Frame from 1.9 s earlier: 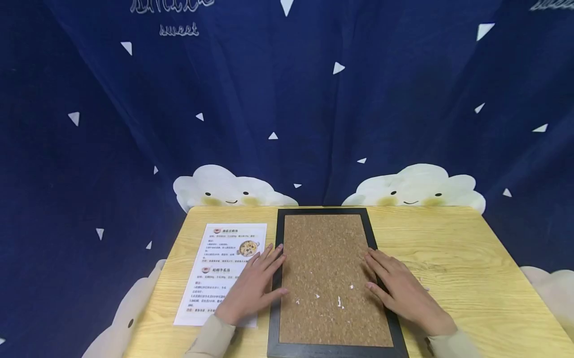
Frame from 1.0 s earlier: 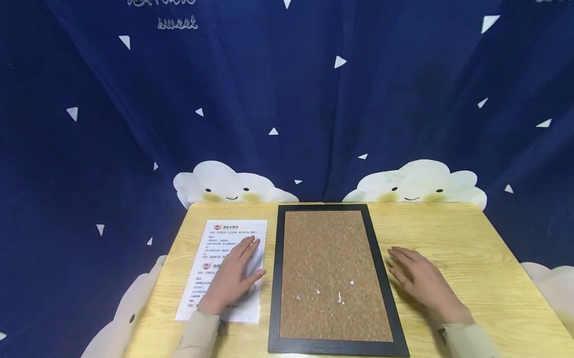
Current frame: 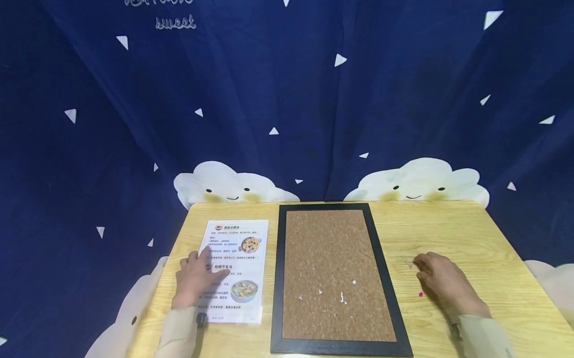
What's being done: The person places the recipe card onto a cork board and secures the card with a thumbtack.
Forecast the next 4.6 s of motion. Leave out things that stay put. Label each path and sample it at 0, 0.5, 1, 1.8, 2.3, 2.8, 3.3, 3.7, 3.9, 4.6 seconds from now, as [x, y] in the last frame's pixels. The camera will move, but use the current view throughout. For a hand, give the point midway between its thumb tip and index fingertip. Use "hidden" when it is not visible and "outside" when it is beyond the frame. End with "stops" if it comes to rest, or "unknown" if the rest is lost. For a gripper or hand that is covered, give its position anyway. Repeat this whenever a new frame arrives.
laminated recipe card: [230, 270] [226, 273] [230, 272] [222, 265] [249, 251] [297, 260] [321, 264] [326, 264] [330, 265] [331, 268]
light pink thumbtack: hidden hidden hidden [423, 268] [421, 266] [415, 258] [409, 254] [404, 249] [398, 245] [373, 225]
left hand: [220, 259] [212, 269] [208, 270] [194, 265] [220, 252] [267, 256] [291, 260] [295, 260] [299, 259] [289, 258]
right hand: [417, 269] [423, 275] [424, 275] [423, 271] [424, 265] [419, 259] [410, 256] [406, 252] [401, 248] [376, 227]

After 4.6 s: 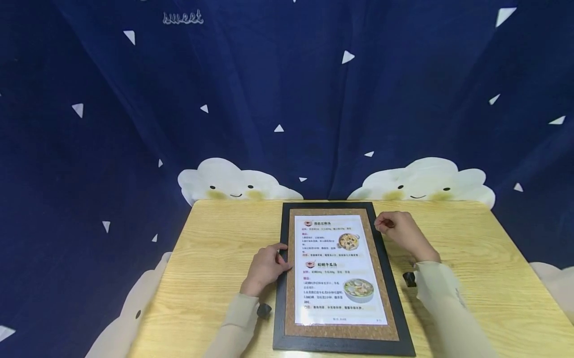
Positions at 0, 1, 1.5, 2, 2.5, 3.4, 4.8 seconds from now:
light pink thumbtack: [377, 224] [358, 211] stops
right hand: [380, 226] [360, 212] [358, 213] [358, 214] [363, 211] [408, 228] [437, 285]

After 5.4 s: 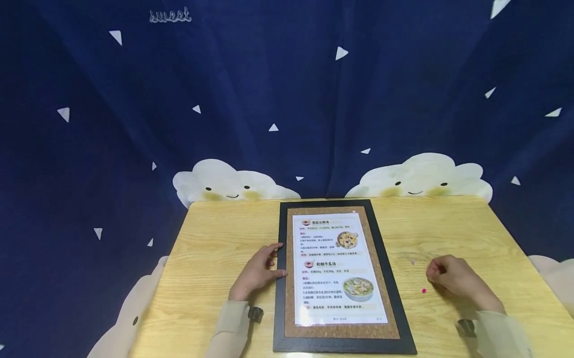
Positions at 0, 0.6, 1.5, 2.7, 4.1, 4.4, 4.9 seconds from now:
light pink thumbtack: [429, 275] [394, 242] [312, 210] [300, 213] stops
right hand: [431, 275] [397, 243] [314, 209] [303, 214] [304, 205] [319, 201] [370, 210]

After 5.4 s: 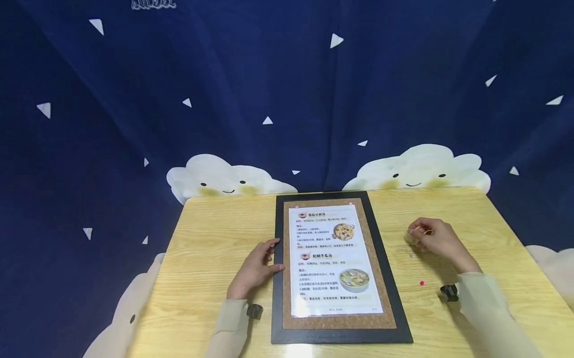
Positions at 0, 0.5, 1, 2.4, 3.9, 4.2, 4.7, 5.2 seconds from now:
lavender thumbtack: [411, 256] [411, 256] [408, 256] [381, 270] [372, 315] stops
right hand: [411, 231] [413, 254] [412, 256] [384, 272] [377, 315] stops

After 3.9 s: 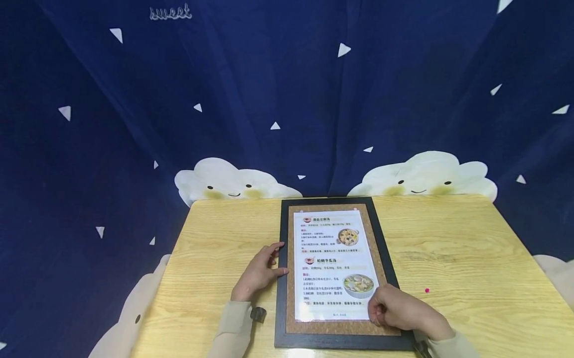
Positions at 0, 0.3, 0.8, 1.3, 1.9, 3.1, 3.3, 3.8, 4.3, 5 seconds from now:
right hand: [381, 321] [382, 323] [381, 319] [379, 320] [405, 283] [424, 289] [425, 289] [425, 293] [420, 290] [413, 285]

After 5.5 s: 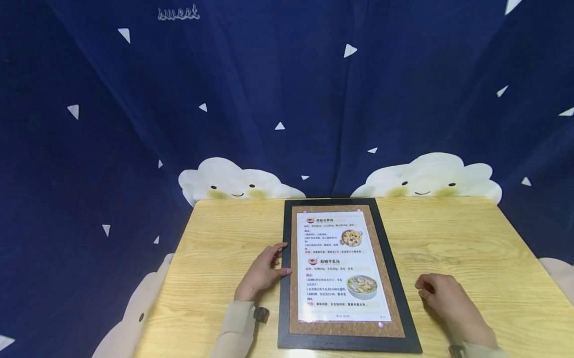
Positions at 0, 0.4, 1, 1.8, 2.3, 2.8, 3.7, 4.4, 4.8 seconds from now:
hot pink thumbtack: hidden hidden [425, 294] [424, 293] [434, 301] [430, 298] [431, 294] [423, 293] [382, 279]
right hand: [421, 289] [424, 294] [426, 297] [426, 293] [432, 294] [431, 299] [432, 297] [424, 292] [385, 282]

